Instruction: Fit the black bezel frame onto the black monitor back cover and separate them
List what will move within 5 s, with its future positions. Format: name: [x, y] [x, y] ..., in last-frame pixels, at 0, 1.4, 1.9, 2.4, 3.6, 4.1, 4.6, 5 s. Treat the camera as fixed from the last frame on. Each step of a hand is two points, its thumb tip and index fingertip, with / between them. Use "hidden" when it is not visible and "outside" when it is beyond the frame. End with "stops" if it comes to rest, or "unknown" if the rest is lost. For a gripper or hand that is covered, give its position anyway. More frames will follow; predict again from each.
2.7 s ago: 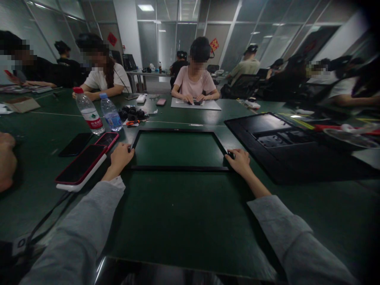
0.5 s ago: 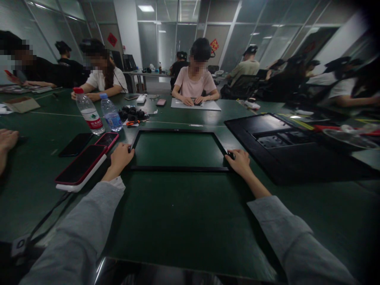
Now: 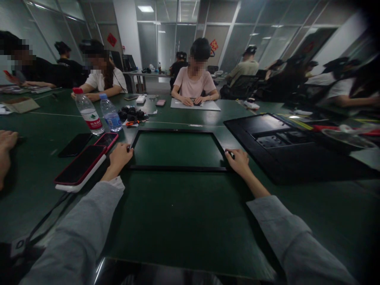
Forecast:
black bezel frame: [179, 149] [178, 148] [177, 144] [178, 125] [178, 136] stops
black monitor back cover: [285, 143] [285, 143] [269, 140] [252, 137] [177, 142] stops
left hand: [143, 149]/[140, 147] [156, 173]/[153, 161] [157, 161]/[150, 159] [155, 153]/[148, 152] [157, 168]/[149, 163] [156, 158]/[151, 156] [142, 149]/[139, 149] [143, 150]/[140, 148]

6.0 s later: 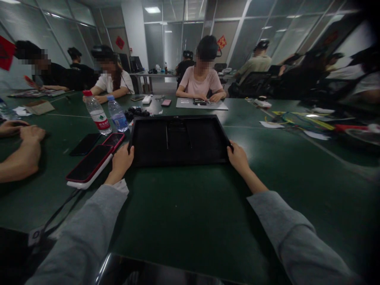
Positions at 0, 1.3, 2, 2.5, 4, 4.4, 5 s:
black bezel frame: [179, 139] [179, 140] [177, 142] [183, 148] hidden [289, 121] [211, 124]
black monitor back cover: [179, 141] [179, 141] [177, 142] [183, 149] hidden [312, 150] [312, 150]
left hand: [143, 148]/[140, 145] [164, 155]/[162, 144] [145, 147]/[143, 143] [147, 148]/[144, 144] [144, 148]/[144, 145] [144, 149]/[144, 145] [150, 148]/[143, 136]
right hand: [239, 148]/[239, 141] [219, 151]/[222, 140] [240, 156]/[240, 146] [241, 155]/[244, 144] unknown

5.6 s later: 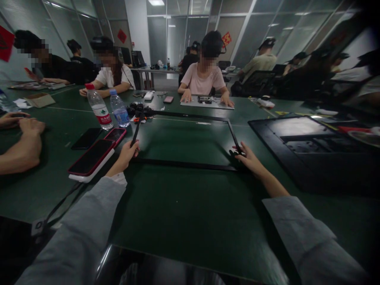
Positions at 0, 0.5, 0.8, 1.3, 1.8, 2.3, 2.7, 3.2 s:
left hand: [152, 141]/[149, 144] [148, 146]/[148, 147] stops
right hand: [244, 155]/[250, 140] [245, 156]/[244, 145] [245, 156]/[241, 148] [246, 156]/[240, 150] stops

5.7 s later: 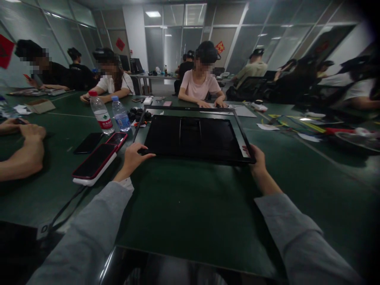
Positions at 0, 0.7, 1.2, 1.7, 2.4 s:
black bezel frame: [193, 133] [197, 134] [193, 139] [186, 140] [185, 139]
black monitor back cover: [196, 139] [194, 140] [193, 141] [186, 141] [185, 141]
left hand: [164, 155]/[157, 151] [169, 160]/[169, 156] [160, 149]/[157, 141] [150, 146]/[146, 145] [150, 146]/[147, 145]
right hand: [259, 146]/[253, 144] [251, 148]/[255, 139] [248, 149]/[250, 142] [240, 150]/[241, 142] [242, 148]/[245, 142]

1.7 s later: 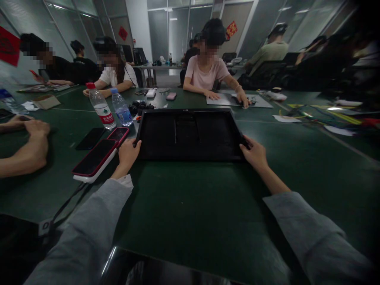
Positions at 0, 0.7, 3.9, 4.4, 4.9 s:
black bezel frame: [189, 135] [188, 133] [330, 142] [283, 113] [197, 149]
black monitor back cover: [189, 136] [188, 135] [330, 147] [324, 149] [324, 149]
right hand: [250, 146]/[252, 136] [253, 143]/[256, 136] outside [331, 153]/outside [262, 148]/[262, 139]

